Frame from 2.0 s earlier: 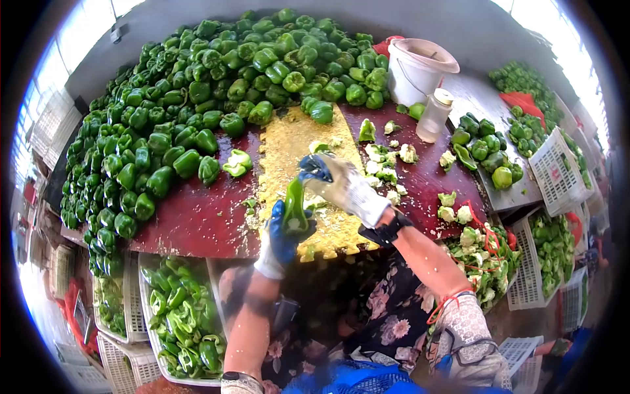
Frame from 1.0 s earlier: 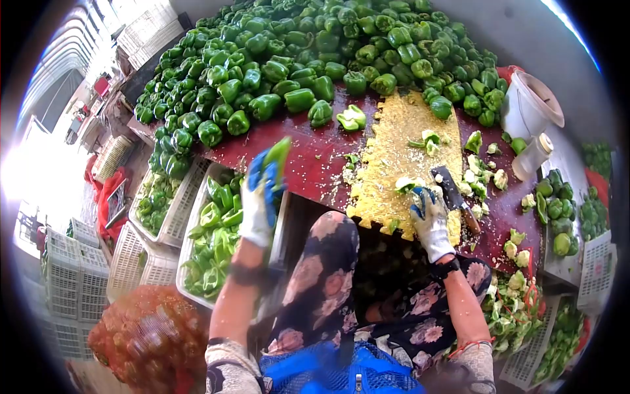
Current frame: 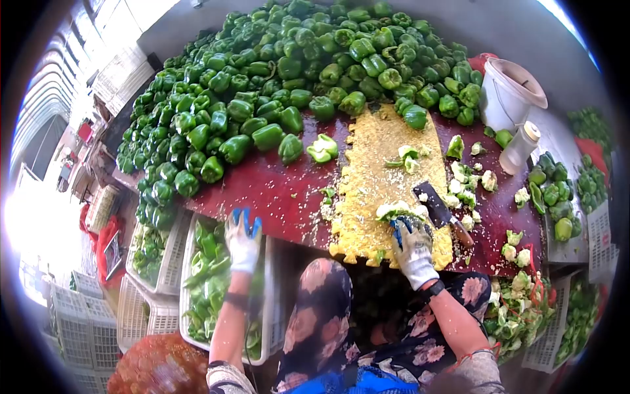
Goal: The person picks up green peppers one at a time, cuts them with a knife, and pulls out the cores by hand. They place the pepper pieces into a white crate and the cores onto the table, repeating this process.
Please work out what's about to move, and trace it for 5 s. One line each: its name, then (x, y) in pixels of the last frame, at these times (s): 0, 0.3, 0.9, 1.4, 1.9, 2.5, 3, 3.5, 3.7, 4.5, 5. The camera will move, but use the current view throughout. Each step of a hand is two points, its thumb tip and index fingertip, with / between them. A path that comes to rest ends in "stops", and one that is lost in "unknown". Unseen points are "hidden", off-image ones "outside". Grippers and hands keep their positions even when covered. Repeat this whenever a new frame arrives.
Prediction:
green pepper: (290, 149) (290, 149) (297, 175) (407, 222) (392, 224) (397, 224) (392, 237) (373, 222) (354, 222) (359, 227) (354, 220)
left hand: (261, 220)/(246, 206) (297, 157)/(289, 129) (301, 174)/(296, 158) (419, 228)/(414, 203) (397, 232)/(388, 208) (393, 237)/(389, 211) (390, 252)/(396, 228) (375, 228)/(370, 210) (359, 220)/(359, 210) (357, 220)/(364, 215) (343, 205)/(347, 201)
right hand: (394, 236)/(399, 216) (394, 237)/(400, 218) (390, 225)/(403, 205) (418, 219)/(416, 200) (411, 220)/(415, 204) (402, 219)/(401, 205) (396, 195)/(403, 191) (446, 187)/(431, 173) (385, 198)/(375, 182) (361, 235)/(366, 206) (394, 203)/(402, 180)

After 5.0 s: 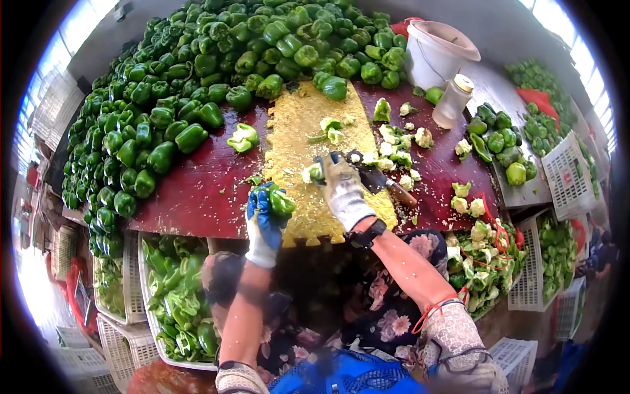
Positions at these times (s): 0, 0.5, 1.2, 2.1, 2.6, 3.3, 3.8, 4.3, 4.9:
green pepper: (280, 203) (186, 221) hidden hidden hidden hidden hidden hidden hidden
cut green pepper with white core: (243, 138) (243, 138) (243, 138) (243, 138) (243, 138) (247, 136) (271, 161) (327, 183) (325, 179)
left hand: (264, 190)/(269, 184) (178, 214)/(173, 202) (205, 278)/(193, 264) (208, 297)/(187, 285) (197, 282)/(174, 272) (255, 144)/(230, 122) (279, 174)/(258, 144) (312, 161)/(333, 163) (306, 170)/(317, 163)
right hand: (319, 177)/(323, 152) (304, 213)/(308, 190) (305, 208)/(312, 187) (304, 205)/(309, 186) (311, 212)/(307, 193) (306, 200)/(310, 177) (311, 173)/(308, 165) (339, 181)/(327, 155) (338, 168)/(337, 163)

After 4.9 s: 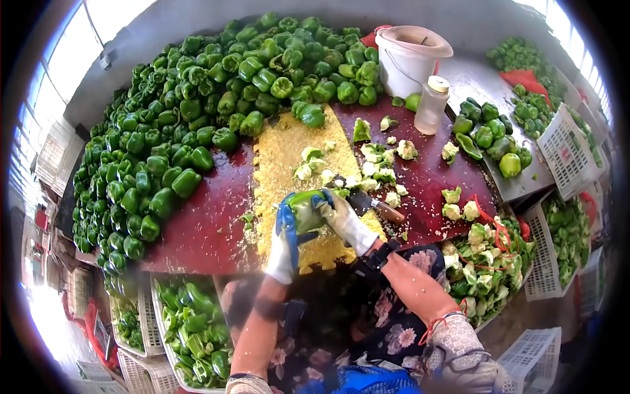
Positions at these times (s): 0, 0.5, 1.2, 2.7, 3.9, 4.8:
cut green pepper with white core: (306, 211) (307, 214) (301, 219) (303, 213) (315, 212) (276, 247)
left hand: (284, 206)/(297, 196) (300, 212)/(306, 210) (298, 221)/(304, 210) (319, 234)/(317, 216) (312, 231)/(308, 221) (254, 247)/(265, 229)
right hand: (315, 199)/(317, 193) (312, 212)/(320, 189) (307, 224)/(309, 192) (301, 224)/(309, 190) (321, 197)/(326, 184) (293, 220)/(280, 209)

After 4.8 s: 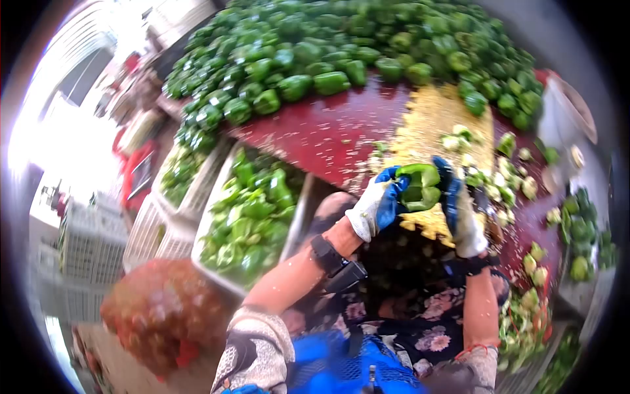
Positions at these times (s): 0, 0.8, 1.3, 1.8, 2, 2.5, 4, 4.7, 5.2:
cleaver with wooden handle: (482, 200) (482, 200) (482, 200) (482, 200) (482, 200) hidden (457, 179) (449, 184) (425, 158)
green pepper: (267, 102) (267, 102) (267, 102) (267, 102) (267, 102) (266, 107) (424, 176) (429, 177) (411, 158)
left hand: (406, 174)/(418, 166) (239, 293)/(230, 273) (249, 259)/(231, 245) (265, 143)/(248, 121) (274, 102)/(253, 91) (268, 102)/(253, 97) (421, 182)/(403, 162) (435, 174)/(422, 167) (412, 152)/(402, 158)
right hand: (452, 175)/(436, 158) (434, 191)/(429, 182) (430, 190)/(428, 180) (432, 189)/(428, 180) (434, 182)/(431, 175) (486, 174)/(490, 167) (458, 216)/(477, 198) (455, 221)/(454, 216) (431, 178)/(432, 181)

